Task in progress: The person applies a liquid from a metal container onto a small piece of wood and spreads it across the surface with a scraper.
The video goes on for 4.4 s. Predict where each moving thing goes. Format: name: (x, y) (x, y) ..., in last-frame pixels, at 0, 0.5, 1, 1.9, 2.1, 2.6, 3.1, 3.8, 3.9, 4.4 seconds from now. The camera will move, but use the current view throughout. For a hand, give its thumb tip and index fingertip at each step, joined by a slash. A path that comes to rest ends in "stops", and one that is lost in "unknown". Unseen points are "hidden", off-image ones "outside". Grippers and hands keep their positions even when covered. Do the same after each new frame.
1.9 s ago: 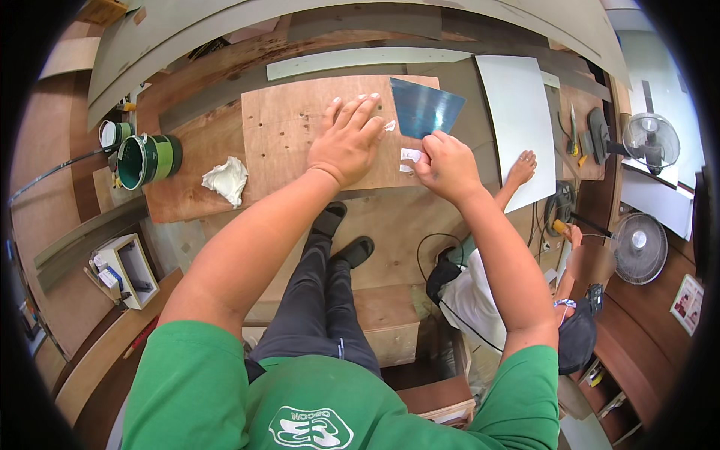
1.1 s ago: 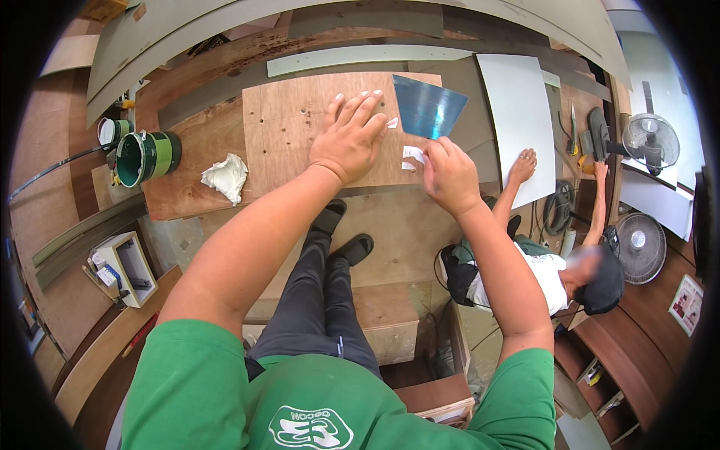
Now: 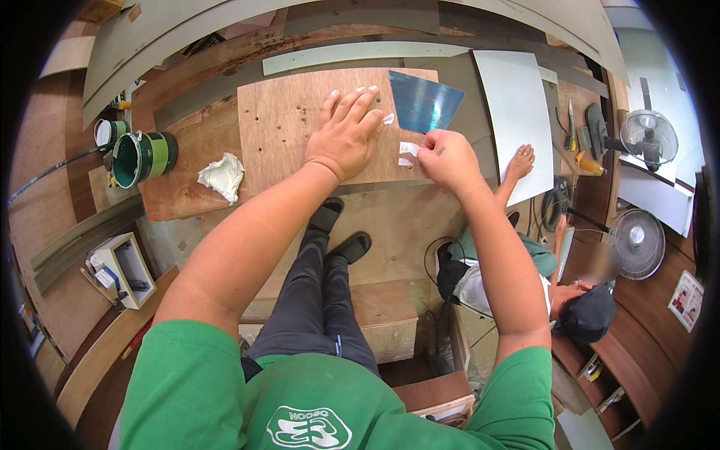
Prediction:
white tape scrap: (409, 148) (410, 148) (410, 147) (408, 147) (405, 148) (389, 165) (438, 170) (406, 196) (398, 208) (439, 304)
right hand: (423, 151)/(428, 151) (434, 142)/(437, 145) (422, 155)/(429, 160) (422, 147)/(430, 152) (412, 150)/(419, 153) (402, 178)/(407, 177) (431, 167)/(442, 178) (410, 210)/(406, 208) (402, 226)/(399, 219) (429, 296)/(426, 295)

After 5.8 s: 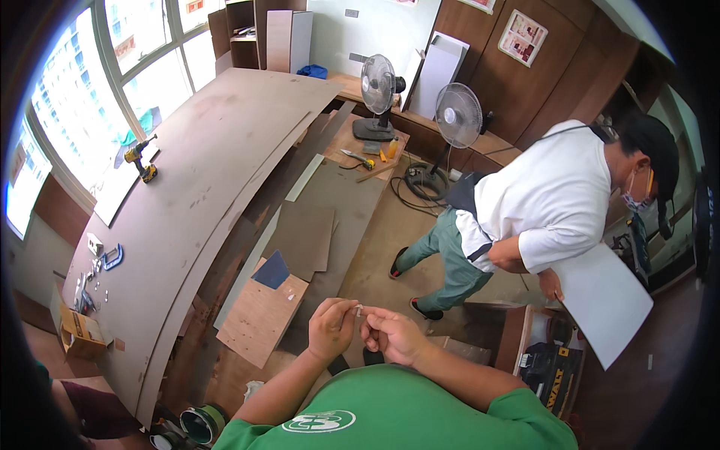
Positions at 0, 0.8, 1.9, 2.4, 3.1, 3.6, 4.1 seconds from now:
white tape scrap: (360, 310) (331, 307) (322, 239) (375, 251) hidden hidden hidden
left hand: (354, 310)/(356, 305) (329, 318)/(328, 307) (338, 253)/(310, 237) (319, 362)/(313, 363) (322, 378)/(316, 380) (334, 396)/(331, 399) (354, 389)/(351, 393)
right hand: (372, 312)/(361, 317) (330, 304)/(329, 315) (322, 240)/(331, 245) (374, 252)/(384, 253) (409, 266)/(414, 262) (401, 255)/(405, 253) (404, 246)/(403, 248)

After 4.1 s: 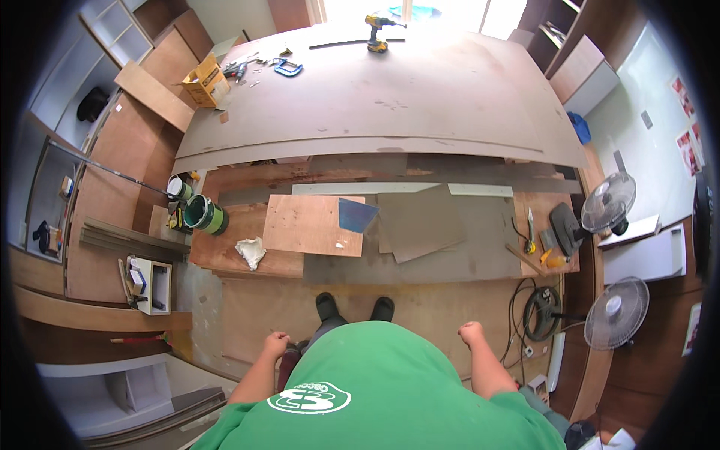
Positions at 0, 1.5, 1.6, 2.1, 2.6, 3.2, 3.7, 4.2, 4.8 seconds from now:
left hand: (291, 335)/(288, 333) (250, 293)/(251, 292) (252, 287)/(253, 287) (247, 276)/(249, 276) (247, 281)/(247, 280) (247, 278)/(247, 276) (248, 286)/(248, 285) (251, 284)/(252, 285) (264, 321)/(261, 321)
right hand: (462, 331)/(460, 331) (406, 340)/(405, 341) (403, 351)/(402, 353) (389, 354)/(388, 363) (397, 355)/(396, 357) (390, 363)/(387, 361) (397, 375)/(395, 372) (420, 373)/(423, 368) (495, 326)/(505, 327)

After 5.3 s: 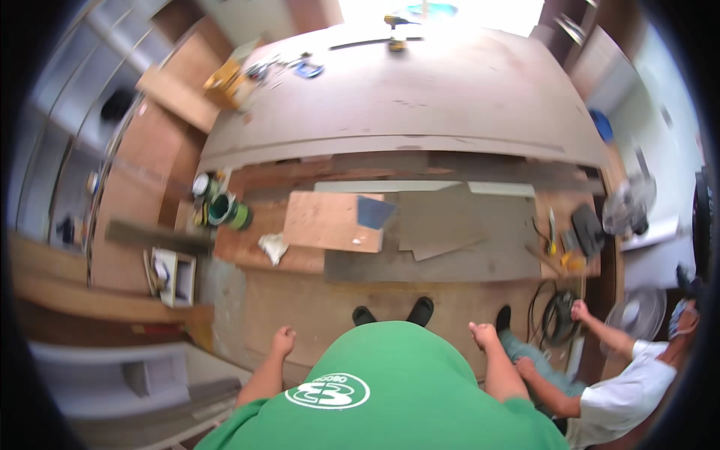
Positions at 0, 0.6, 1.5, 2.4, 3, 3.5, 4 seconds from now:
blue metal scraper blade: (375, 213) (375, 213) (375, 213) (392, 209) (351, 271) (310, 310) (383, 239)
left hand: (298, 330)/(294, 326) (310, 356)/(311, 358) (335, 404)/(335, 404) (333, 392)/(330, 393) (345, 304)/(348, 303) (341, 300)/(352, 307) (339, 312)/(352, 323)
right hand: (473, 327)/(477, 336) (465, 300)/(468, 300) (394, 233)/(397, 234) (410, 214)/(414, 214) (385, 248)/(383, 250) (344, 275)/(350, 287) (382, 218)/(392, 216)

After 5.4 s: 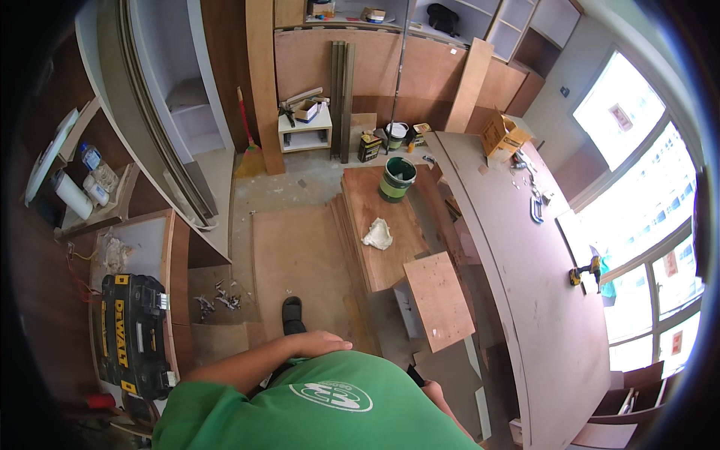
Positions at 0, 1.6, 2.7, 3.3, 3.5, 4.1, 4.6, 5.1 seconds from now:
blue metal scraper blade: (416, 376) (381, 200) (346, 220) (360, 168) (355, 169) (355, 169) (325, 195) (311, 203)
wooden-handled putty knife: hidden (378, 138) (378, 138) (378, 138) (376, 142) (386, 130) (411, 138) (414, 156)
left hand: (349, 347)/(344, 350) (253, 178)/(250, 182) (349, 140)/(346, 140) (367, 143)/(363, 144) (365, 144)/(360, 143) (371, 126)/(370, 128) (406, 133)/(409, 133) (419, 155)/(418, 153)
right hand: (416, 390)/(422, 390) (384, 214)/(383, 221) (336, 236)/(333, 236) (353, 179)/(349, 180) (349, 179)/(345, 180) (344, 177)/(338, 179) (309, 200)/(305, 199) (296, 205)/(291, 203)

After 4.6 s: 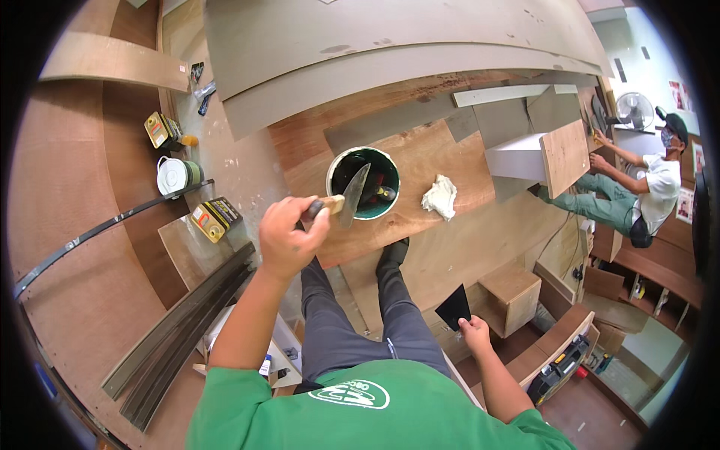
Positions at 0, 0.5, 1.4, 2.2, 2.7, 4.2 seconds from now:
blue metal scraper blade: (454, 308) (454, 315) (449, 311) (446, 306) (449, 307) (412, 295)
wooden-handled putty knife: (344, 199) (376, 178) (360, 183) hidden hidden hidden
left hand: (317, 211)/(311, 203) (372, 165)/(361, 165) (348, 187)/(338, 184) (361, 195)/(353, 190) (331, 198)/(329, 199) (222, 213)/(202, 228)
right hand: (459, 320)/(458, 326) (458, 328)/(458, 335) (453, 324)/(453, 332) (451, 318)/(449, 325) (453, 318)/(452, 323) (425, 302)/(423, 298)

